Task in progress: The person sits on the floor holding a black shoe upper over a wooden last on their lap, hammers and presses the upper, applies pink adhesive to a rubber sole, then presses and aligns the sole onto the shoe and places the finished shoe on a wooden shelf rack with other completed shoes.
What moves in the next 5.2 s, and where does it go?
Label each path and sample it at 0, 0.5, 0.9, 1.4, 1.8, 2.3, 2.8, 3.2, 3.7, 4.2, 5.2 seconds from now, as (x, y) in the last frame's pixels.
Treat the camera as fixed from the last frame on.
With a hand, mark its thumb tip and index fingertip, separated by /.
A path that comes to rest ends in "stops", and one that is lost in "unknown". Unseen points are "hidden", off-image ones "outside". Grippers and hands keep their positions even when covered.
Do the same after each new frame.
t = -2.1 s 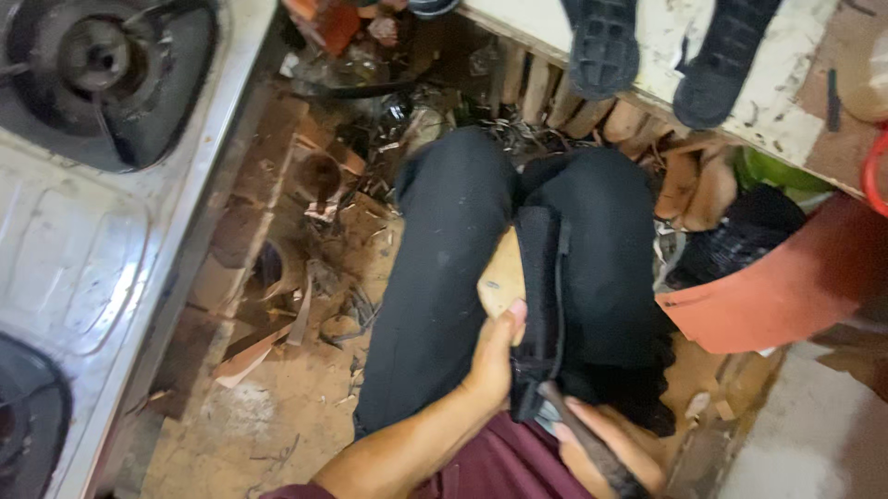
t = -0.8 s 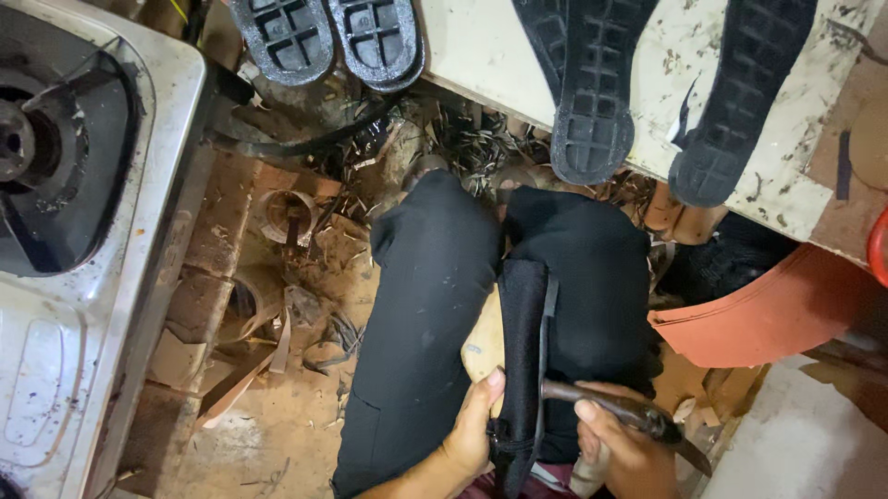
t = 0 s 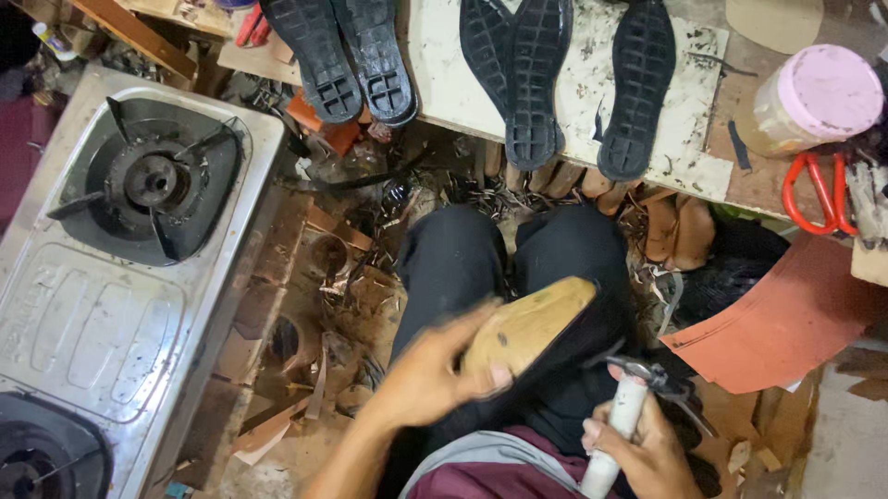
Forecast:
black soled shoe on wooden last: (534, 347) (499, 271) (518, 280) (536, 271) (526, 281) (528, 279) (553, 276) (554, 276) (538, 270) (526, 266) (529, 268)
hammer with white wrapped handle: (627, 409) (556, 374) (798, 423) (765, 373) (798, 442) (774, 456) (594, 328) (605, 348) (627, 315) (632, 312) (599, 337)
left hand: (498, 387)/(495, 324) (444, 307)/(428, 264) (523, 324)/(502, 253) (504, 247)/(472, 203) (466, 282)/(444, 255) (471, 275)/(450, 250) (521, 327)/(525, 233) (503, 314)/(517, 229) (502, 312)/(510, 225) (471, 306)/(480, 223) (479, 311)/(458, 236)
right hand: (592, 416)/(608, 366) (560, 412)/(567, 357) (712, 441)/(708, 402) (710, 391)/(726, 368) (679, 417)/(708, 357) (607, 404)/(612, 363) (596, 370)/(608, 347) (601, 382)/(609, 364) (608, 349)/(625, 351) (609, 338)/(628, 340) (572, 373)/(577, 347)

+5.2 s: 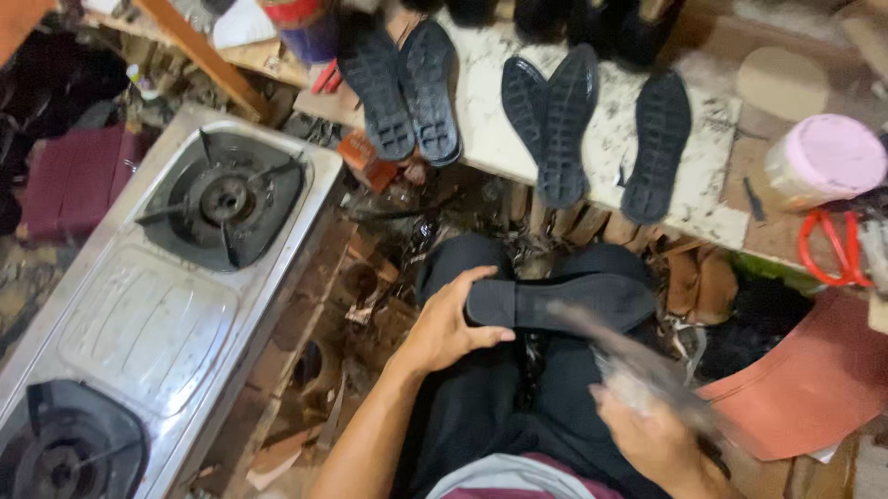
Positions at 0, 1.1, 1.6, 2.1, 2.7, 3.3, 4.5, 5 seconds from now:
black soled shoe on wooden last: (558, 304) (537, 336) (529, 330) (592, 334) (541, 413) (491, 374) outside outside
hammer with white wrapped handle: (624, 377) (727, 221) (742, 231) stops
left hand: (509, 341)/(492, 270) (490, 331)/(479, 309) (499, 336)/(479, 300) (501, 357)/(511, 356) (505, 392)/(515, 346) (457, 311)/(464, 296) (480, 248)/(483, 242) (482, 259)/(488, 250)
right hand: (597, 411)/(602, 386) (712, 268)/(736, 230) (573, 365)/(575, 323) (598, 379)/(652, 305) (569, 445)/(572, 408) (538, 425)/(535, 379) outside outside

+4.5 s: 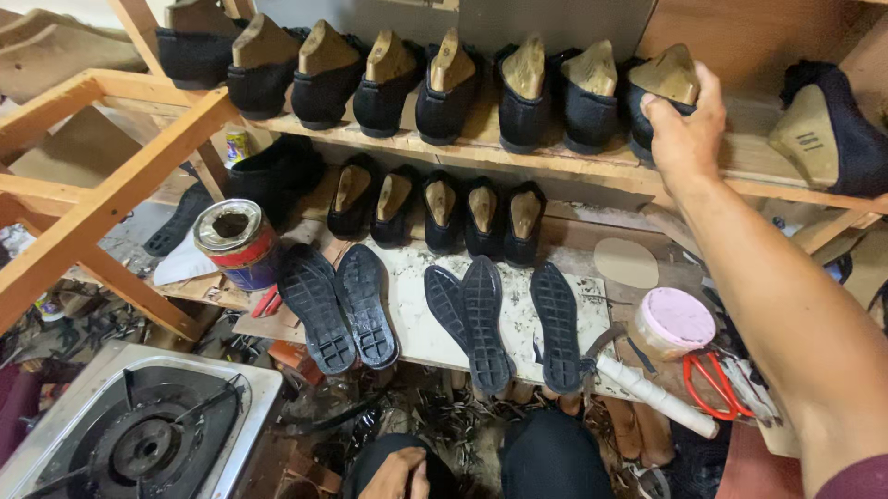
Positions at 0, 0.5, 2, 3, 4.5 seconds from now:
black shoe upper on wooden last: (828, 134) (838, 135) outside outside outside
black rubber sole: (484, 323) (484, 323) (484, 323) outside outside
left hand: (428, 443)/(430, 436) (431, 452)/(435, 442) outside outside outside
right hand: (634, 75)/(691, 20) (735, 101)/(786, 60) (501, 415)/(500, 383) outside outside

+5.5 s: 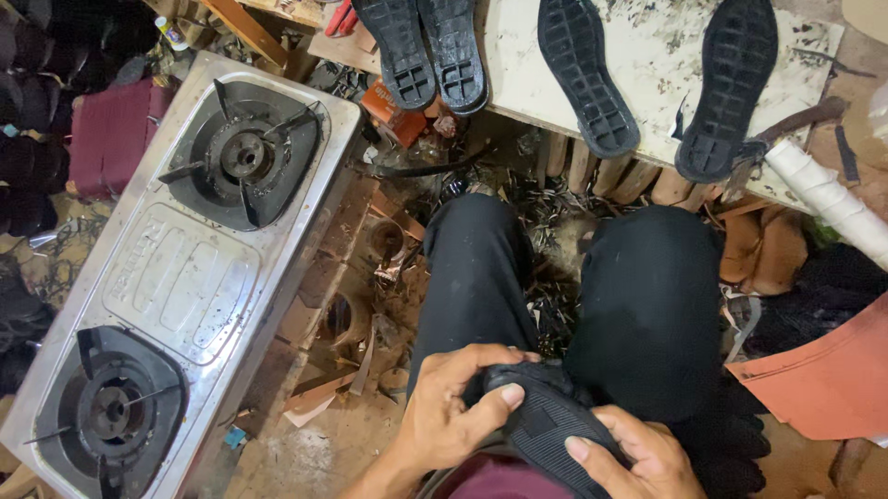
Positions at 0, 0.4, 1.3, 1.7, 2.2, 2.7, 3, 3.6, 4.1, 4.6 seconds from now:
black shoe upper on wooden last: (548, 395) (543, 400) (521, 405) (522, 416) (537, 426) (554, 433) (546, 428) (586, 348) (593, 344) (592, 344)
black rubber sole: (555, 432) (544, 436) (518, 440) (513, 453) (532, 462) (544, 471) (540, 465) (579, 385) (585, 370) (585, 362)
left hand: (513, 391)/(519, 359) (503, 418)/(508, 381) (478, 420)/(476, 401) (473, 429)/(469, 413) (487, 437)/(475, 417) (512, 458)/(507, 429) (502, 441)/(496, 424) (559, 366)/(553, 338) (589, 327)/(574, 304) (591, 318)/(585, 261)
right hand: (578, 446)/(573, 430) (565, 451)/(560, 439) (532, 445)/(544, 441) (531, 448)/(545, 455) (571, 469)/(583, 458) (565, 468)/(587, 469) (577, 467)/(588, 446) (614, 353)/(621, 323) stops

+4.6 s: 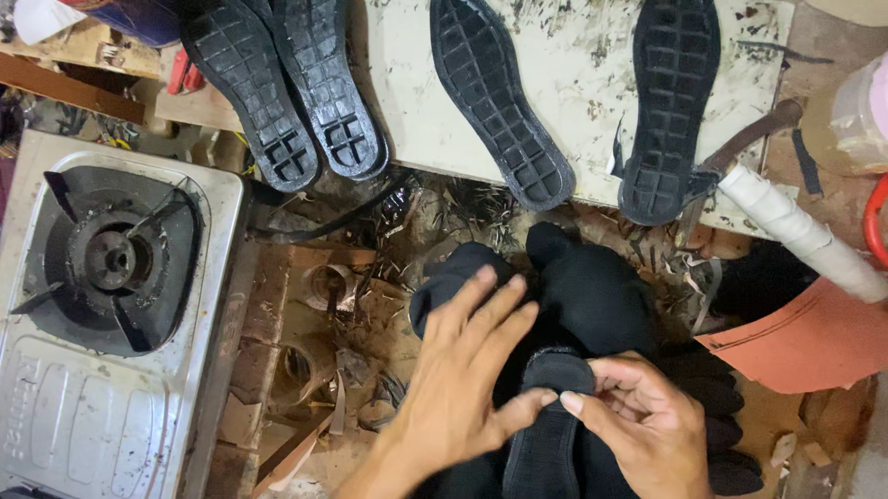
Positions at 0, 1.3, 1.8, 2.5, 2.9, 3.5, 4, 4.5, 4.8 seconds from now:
black shoe upper on wooden last: (551, 409) outside outside outside outside outside outside (494, 492) (501, 496)
black rubber sole: (545, 432) outside outside outside outside outside outside outside outside
left hand: (542, 398)/(527, 328) outside outside outside outside outside outside outside outside
right hand: (573, 398)/(583, 367) outside/(576, 492) outside outside outside outside outside outside outside

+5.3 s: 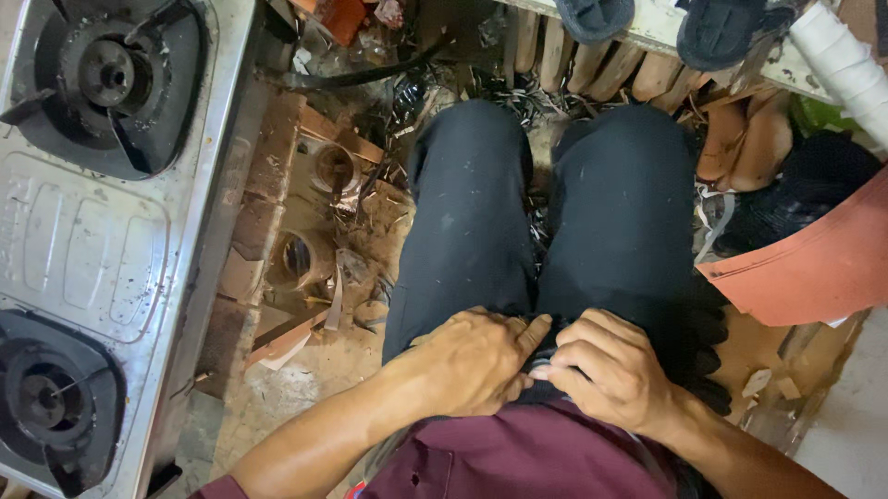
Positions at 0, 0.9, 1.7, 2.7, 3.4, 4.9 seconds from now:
black shoe upper on wooden last: (538, 353) (551, 363) (556, 373) (554, 380) (555, 393) (507, 350)
black rubber sole: (536, 388) (549, 397) (547, 408) (557, 416) (562, 424) (499, 381)
left hand: (519, 381)/(540, 315) (536, 399)/(549, 329) (553, 407)/(543, 359) (545, 432)/(548, 378) (539, 446)/(543, 397) (437, 357)/(445, 322)
right hand: (538, 372)/(561, 362) (562, 386)/(574, 374) (565, 388)/(573, 355) (578, 421)/(588, 374) (600, 426)/(602, 394) (569, 384)/(566, 334)

